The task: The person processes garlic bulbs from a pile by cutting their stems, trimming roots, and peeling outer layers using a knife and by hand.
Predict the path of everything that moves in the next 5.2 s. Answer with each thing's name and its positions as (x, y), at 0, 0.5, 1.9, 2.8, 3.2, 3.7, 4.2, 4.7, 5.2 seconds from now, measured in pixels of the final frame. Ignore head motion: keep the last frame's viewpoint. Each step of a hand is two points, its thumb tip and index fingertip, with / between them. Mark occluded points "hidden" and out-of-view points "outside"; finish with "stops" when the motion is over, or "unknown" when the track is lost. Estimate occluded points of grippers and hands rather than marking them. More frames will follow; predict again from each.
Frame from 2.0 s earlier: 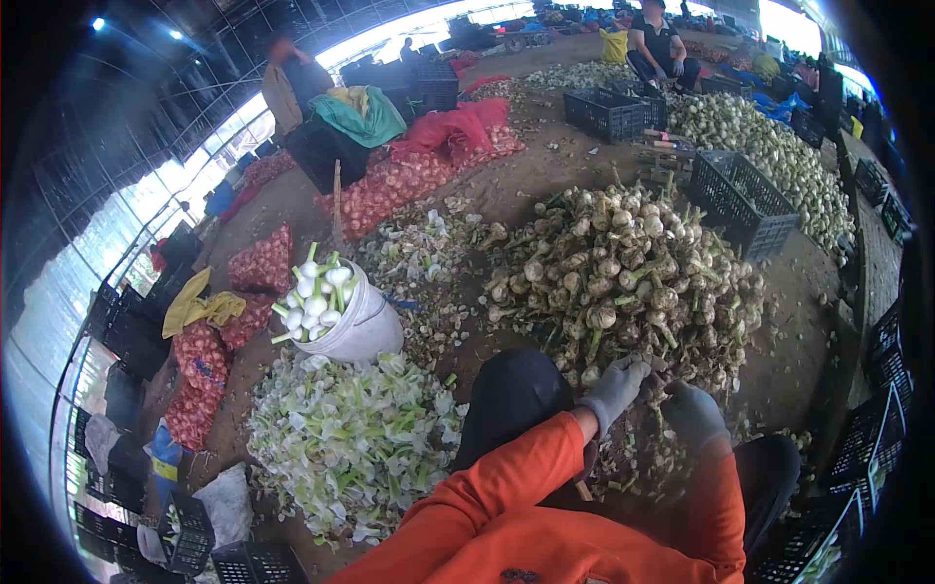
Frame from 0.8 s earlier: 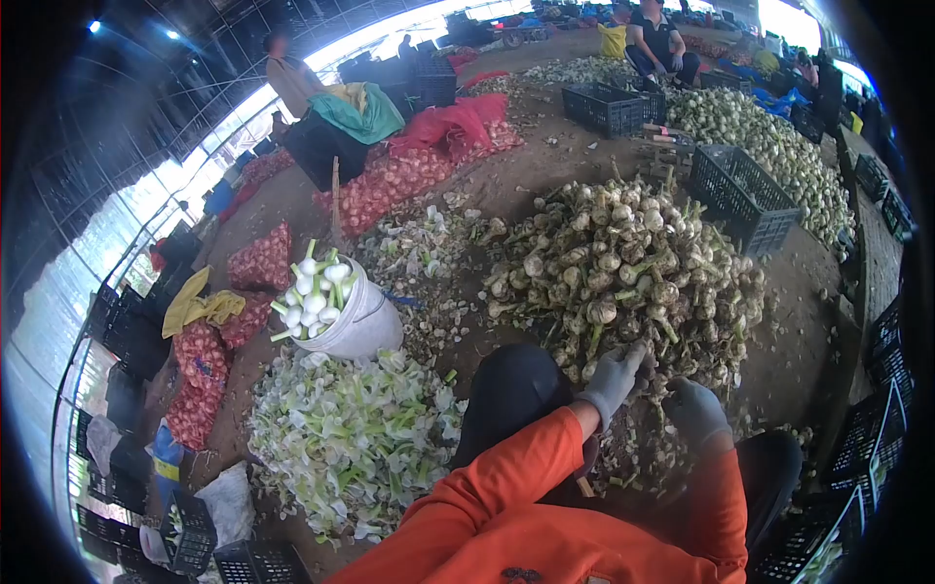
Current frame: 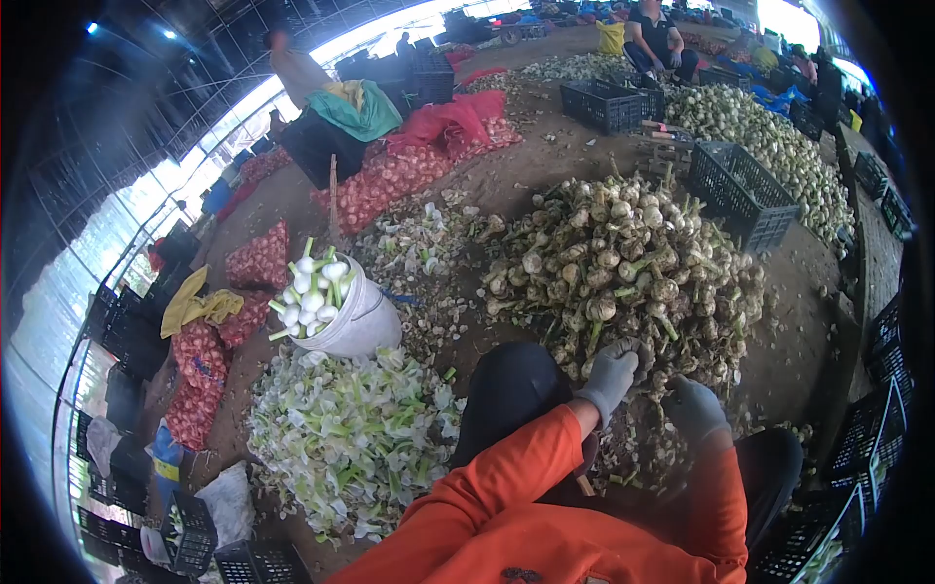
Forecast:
left hand: (635, 359)/(646, 356) (633, 353)/(648, 349) (639, 346)/(640, 354) (626, 363)/(641, 357) (625, 348)/(631, 354) (622, 351)/(634, 345) (630, 329)/(639, 344) (621, 327)/(631, 343) (623, 356)/(636, 343)

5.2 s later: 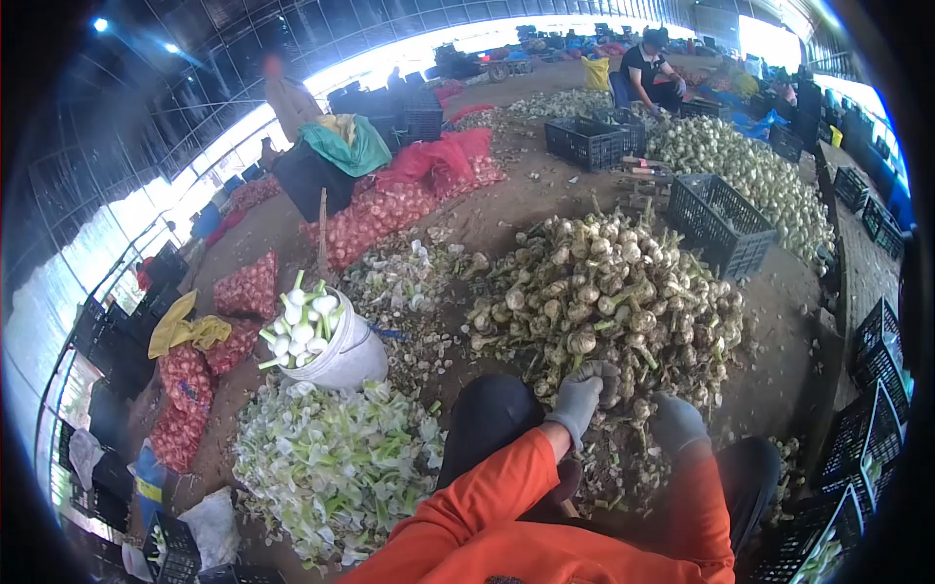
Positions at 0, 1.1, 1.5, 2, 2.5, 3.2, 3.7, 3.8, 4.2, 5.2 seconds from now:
left hand: (602, 384)/(614, 372) (595, 379)/(606, 367) (594, 356)/(605, 360) (591, 354)/(606, 368) (590, 369)/(603, 367) (597, 373)/(606, 363) (586, 356)/(606, 363) (589, 363)/(604, 365) (599, 374)/(606, 364) (601, 389)/(617, 375)
right hand: (653, 417)/(654, 398) (662, 415)/(659, 403) (660, 413)/(660, 404) (660, 413)/(658, 402) (659, 415)/(657, 402) (655, 402)/(662, 405) (660, 413)/(664, 397) (663, 407)/(666, 397) (666, 400)/(669, 373) (654, 404)/(652, 390)

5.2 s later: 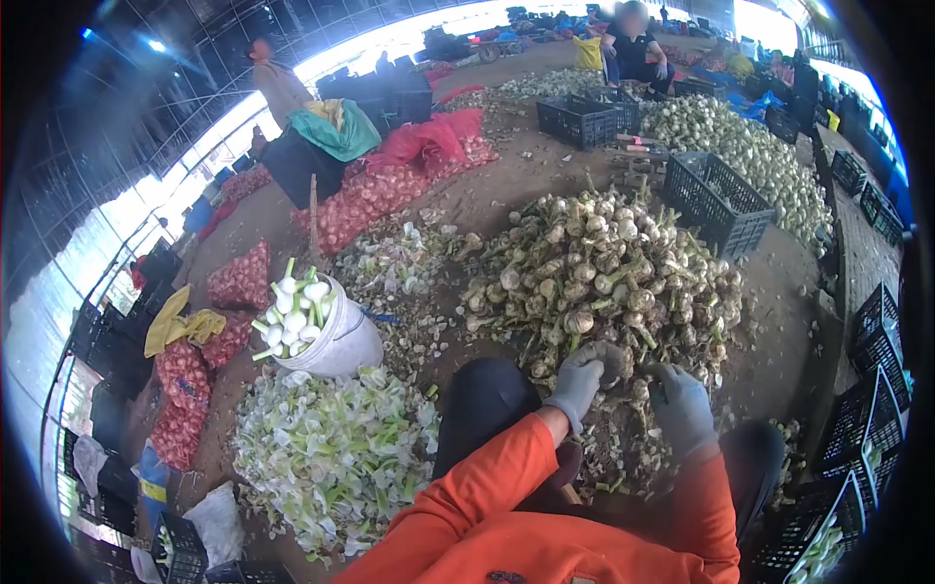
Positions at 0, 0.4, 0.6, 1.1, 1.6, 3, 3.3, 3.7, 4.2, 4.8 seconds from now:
left hand: (600, 370)/(617, 357) (597, 370)/(609, 364) (599, 370)/(609, 362) (591, 349)/(602, 342) (573, 337)/(602, 348) (639, 386)/(643, 380) (621, 376)/(621, 366) (632, 361)/(619, 348) (639, 350)/(626, 337) (664, 382)/(655, 368)
right hand: (655, 387)/(654, 372) (653, 414)/(653, 391) (657, 415)/(657, 394) (659, 415)/(658, 394) (692, 408)/(691, 389) (734, 469)/(734, 449) (748, 473)/(748, 449) (753, 488)/(757, 457) (765, 487)/(774, 459) (776, 474)/(782, 450)

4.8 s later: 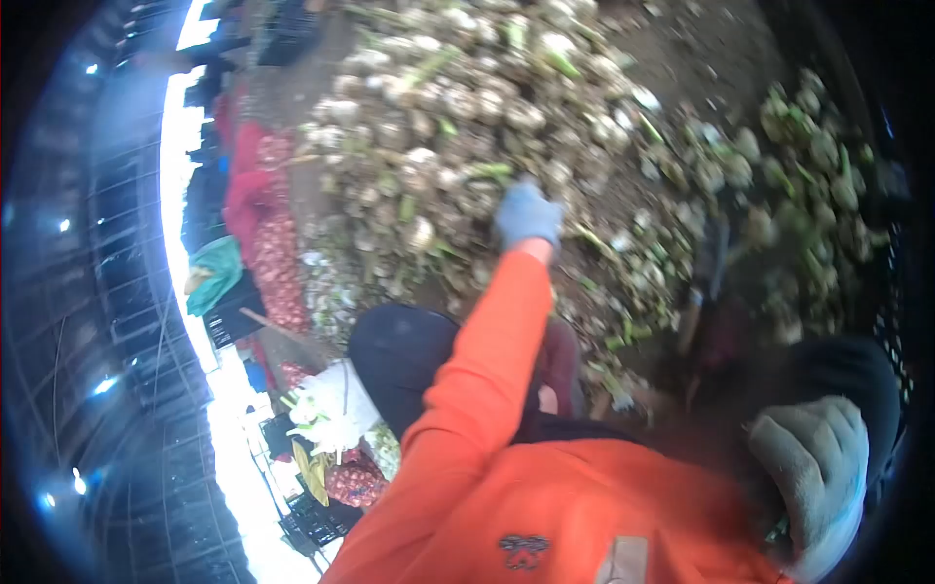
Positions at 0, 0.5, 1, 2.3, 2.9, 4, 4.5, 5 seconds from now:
small garlic bulb with long stem: hidden (524, 216) (502, 215) hidden (626, 259) stops
garlic bulb with green stem: hidden hidden hidden hidden hidden (591, 280) (581, 313) (581, 313)
left hand: (557, 200)/(531, 192) (512, 185)/(537, 185) (485, 171)/(500, 159) (554, 156)/(539, 117) (544, 181)/(532, 152) (495, 230)/(476, 223) (545, 267)/(547, 266) (524, 249)/(516, 233)
right hand: (745, 494)/(767, 429) (766, 502)/(787, 431) (751, 510)/(772, 435) (751, 484)/(776, 443) (737, 488)/(764, 446) (738, 484)/(756, 432) (732, 480)/(745, 432) (725, 465)/(734, 423)

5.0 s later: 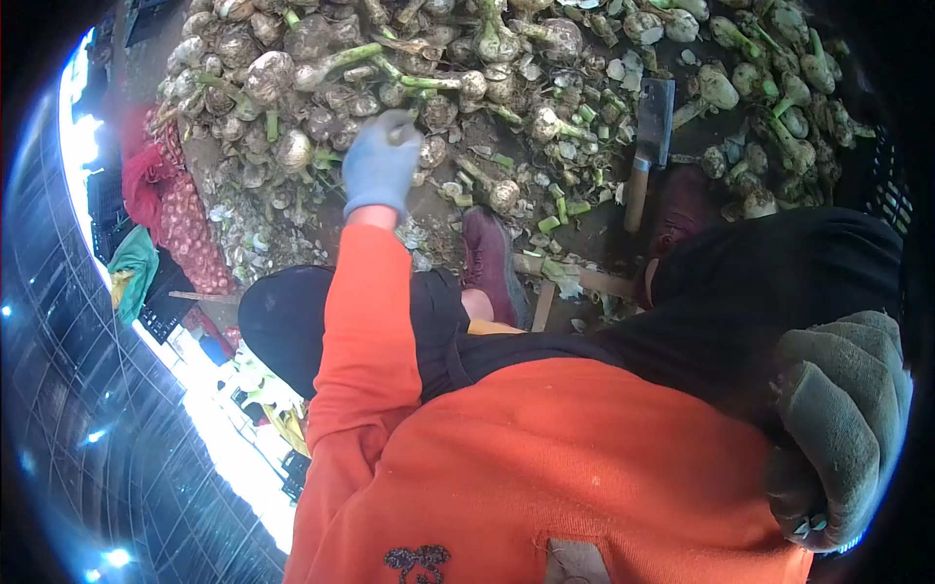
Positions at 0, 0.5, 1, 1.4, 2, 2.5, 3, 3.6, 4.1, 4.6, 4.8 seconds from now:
round dirty garlic bulb: (397, 131) (397, 131) (395, 131) (417, 125) (537, 188) stops
left hand: (412, 133)/(401, 116) (489, 101)/(470, 66) (401, 133)/(386, 119) (432, 124)/(406, 111) (371, 177)/(384, 177) (429, 165)/(429, 160) (354, 196)/(359, 198) (345, 189)/(356, 190) (388, 195)/(402, 187) (362, 214)/(369, 223) (350, 217)/(354, 225)
right hand: (750, 437)/(763, 369) (761, 424)/(775, 362) (717, 334)/(722, 292) (630, 270)/(633, 247) (598, 275)/(602, 258) (542, 316)/(547, 313) (471, 300)/(474, 303) stops

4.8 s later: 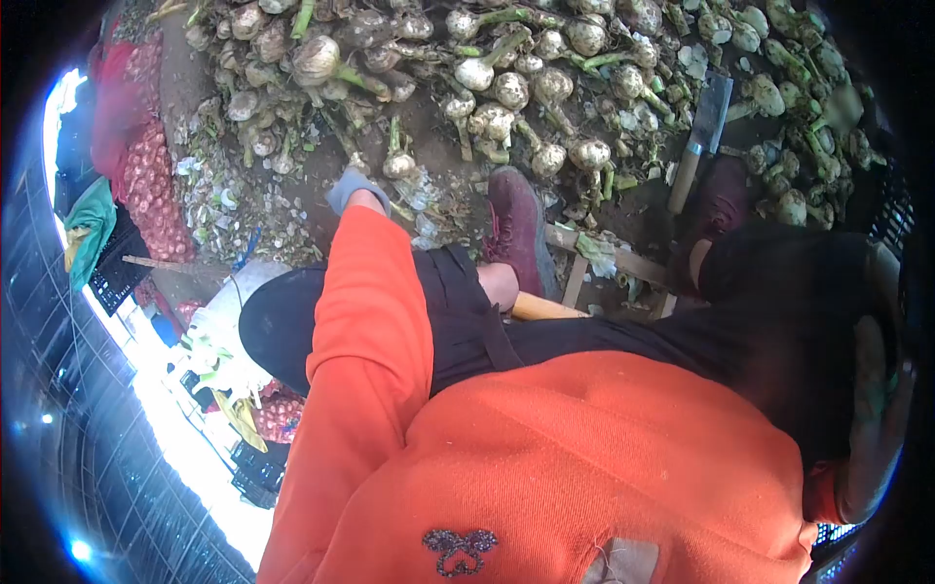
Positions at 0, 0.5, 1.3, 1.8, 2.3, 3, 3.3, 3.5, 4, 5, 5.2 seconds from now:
cleaver knife with wooden handle: (698, 145) (698, 145) (698, 145) (698, 145) (698, 145) (698, 145) (698, 145) (698, 145) (698, 145) (722, 116) (838, 162)
small pale garlic bulb: (399, 165) (399, 165) (511, 163) (537, 54) (674, 49) hidden hidden hidden hidden hidden hidden
left hand: (349, 166)/(350, 178) (384, 155)/(375, 172) (530, 103)/(527, 102) outside (683, 5)/(690, 10) unknown
right hand: (486, 278)/(483, 280) (609, 260)/(606, 252) (870, 409)/(894, 354) (856, 441)/(892, 409) unknown

